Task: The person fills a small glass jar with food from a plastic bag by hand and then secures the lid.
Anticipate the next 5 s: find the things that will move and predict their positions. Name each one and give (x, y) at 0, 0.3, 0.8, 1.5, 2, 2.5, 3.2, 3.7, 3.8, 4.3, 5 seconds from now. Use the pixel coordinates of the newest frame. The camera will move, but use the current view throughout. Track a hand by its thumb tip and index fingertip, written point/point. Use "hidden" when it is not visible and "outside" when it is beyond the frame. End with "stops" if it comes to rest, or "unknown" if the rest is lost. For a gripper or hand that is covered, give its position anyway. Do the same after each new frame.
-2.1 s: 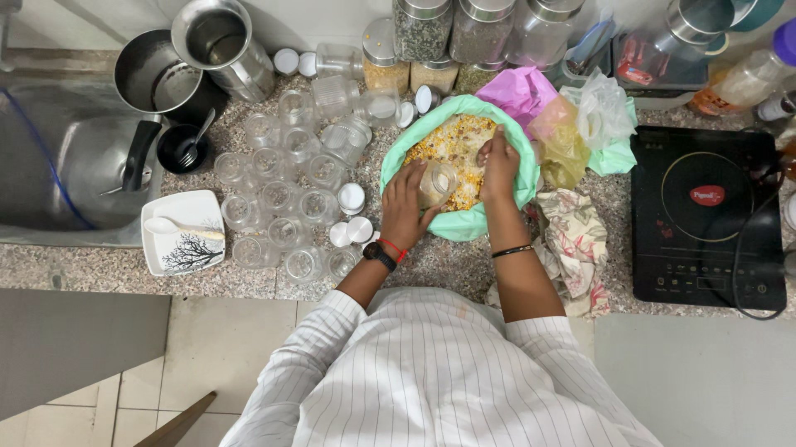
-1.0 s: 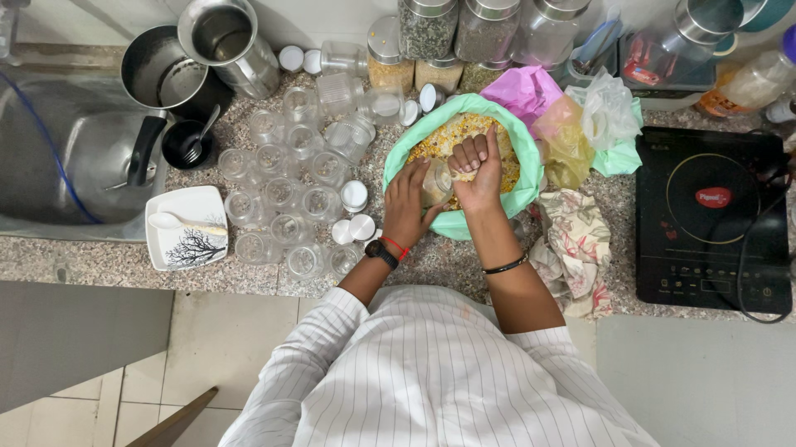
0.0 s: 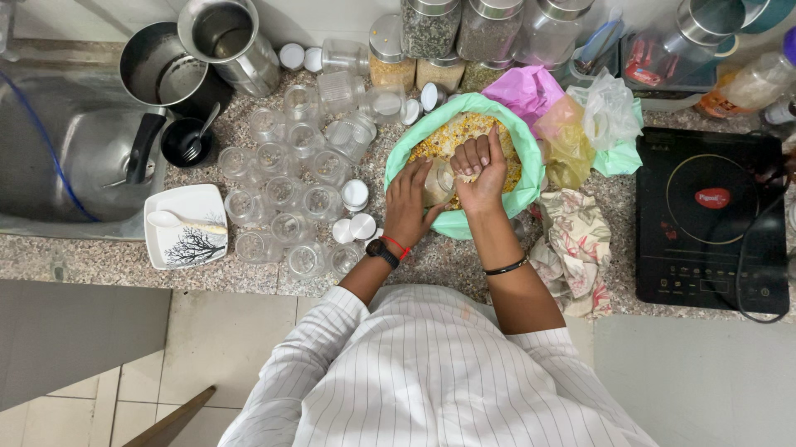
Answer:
small clear glass jar: (438, 183) (438, 183) (438, 183) (442, 181) (435, 179) (418, 174) (436, 185) stops
left hand: (446, 209)/(427, 161) (447, 208)/(426, 160) (447, 208)/(427, 160) (448, 209)/(428, 161) (447, 203)/(418, 160) (435, 192)/(394, 155) (448, 208)/(418, 164) (455, 208)/(428, 163) stops
right hand: (498, 126)/(489, 163) (498, 126)/(487, 163) (494, 127)/(483, 164) (505, 121)/(495, 146) (496, 133)/(499, 140) (443, 164)/(458, 128) (515, 123)/(499, 143) (515, 120)/(508, 145) (505, 119)/(498, 147) (493, 120)/(484, 152) (491, 122)/(481, 154)

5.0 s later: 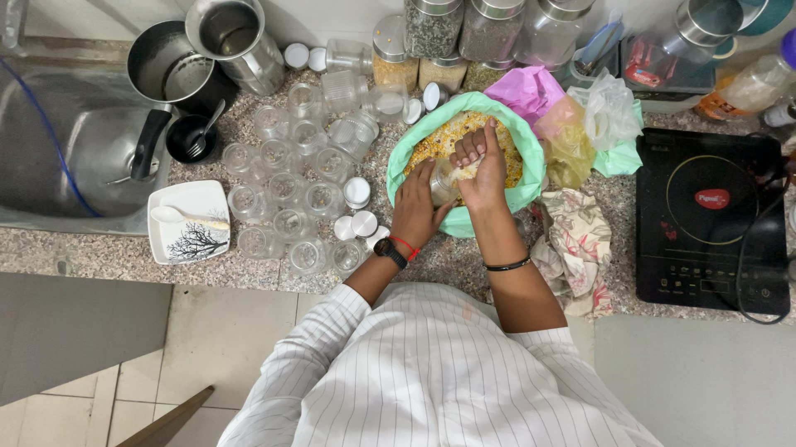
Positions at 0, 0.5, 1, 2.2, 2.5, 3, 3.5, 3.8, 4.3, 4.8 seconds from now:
right hand: (494, 118)/(483, 151) (492, 119)/(482, 153) (486, 122)/(475, 156) (463, 138)/(467, 122) (480, 128)/(476, 146) (514, 117)/(508, 139) (492, 115)/(487, 146) stops

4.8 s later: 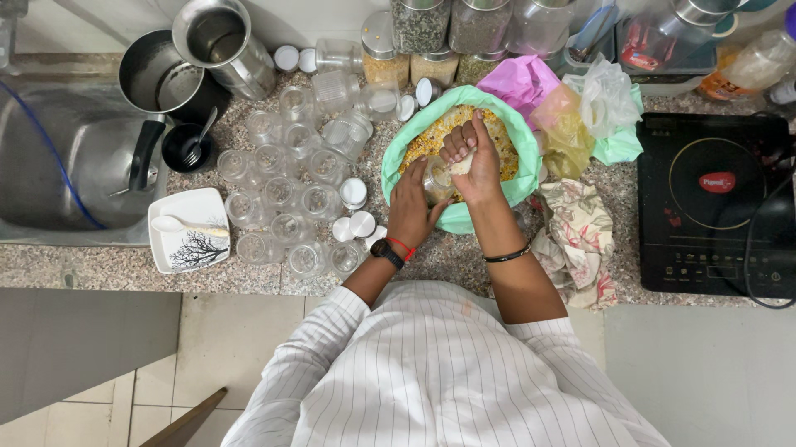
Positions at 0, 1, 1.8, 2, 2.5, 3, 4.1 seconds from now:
right hand: (479, 111)/(476, 145) (477, 112)/(473, 147) (474, 114)/(468, 149) (475, 114)/(469, 149) (474, 119)/(466, 154) (469, 121)/(461, 156) (456, 143)/(460, 137)

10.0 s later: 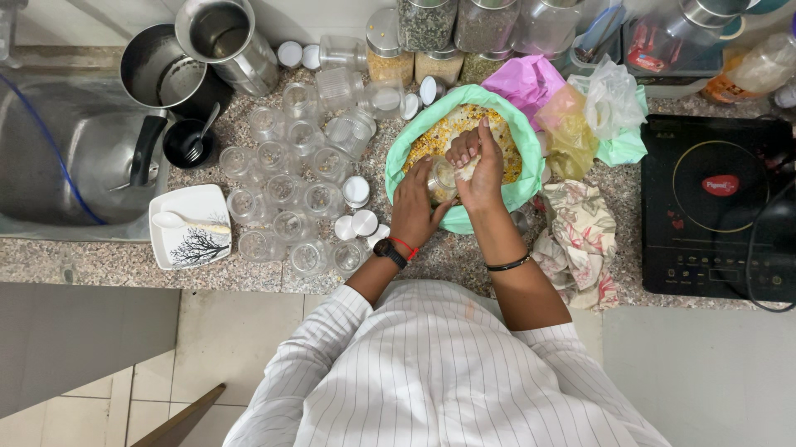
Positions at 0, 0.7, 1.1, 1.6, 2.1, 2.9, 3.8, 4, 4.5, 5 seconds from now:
right hand: (488, 119)/(478, 154) (503, 109)/(497, 132) (455, 130)/(449, 116) (449, 121)/(453, 122) (454, 130)/(458, 138) (506, 108)/(505, 135) (487, 113)/(484, 147) stops

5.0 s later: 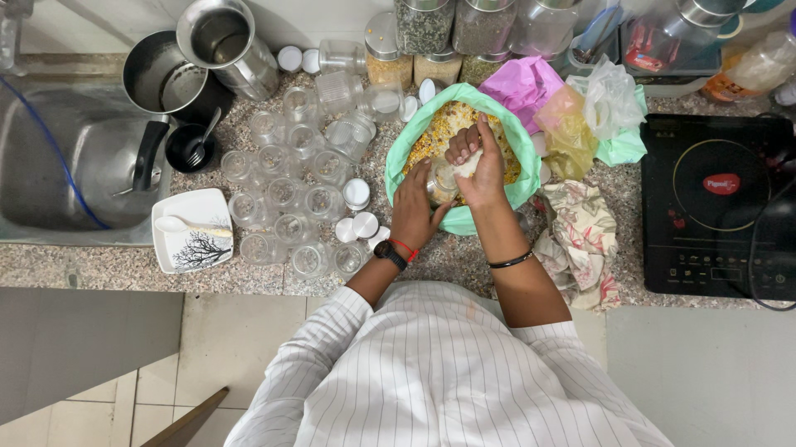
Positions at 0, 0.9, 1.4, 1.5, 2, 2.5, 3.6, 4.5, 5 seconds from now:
right hand: (484, 115)/(479, 150) (483, 116)/(477, 152) (475, 121)/(469, 158) (477, 120)/(471, 158) (468, 135)/(474, 123) (460, 138)/(457, 141) (487, 114)/(481, 144) (493, 115)/(483, 150) (493, 116)/(483, 152)

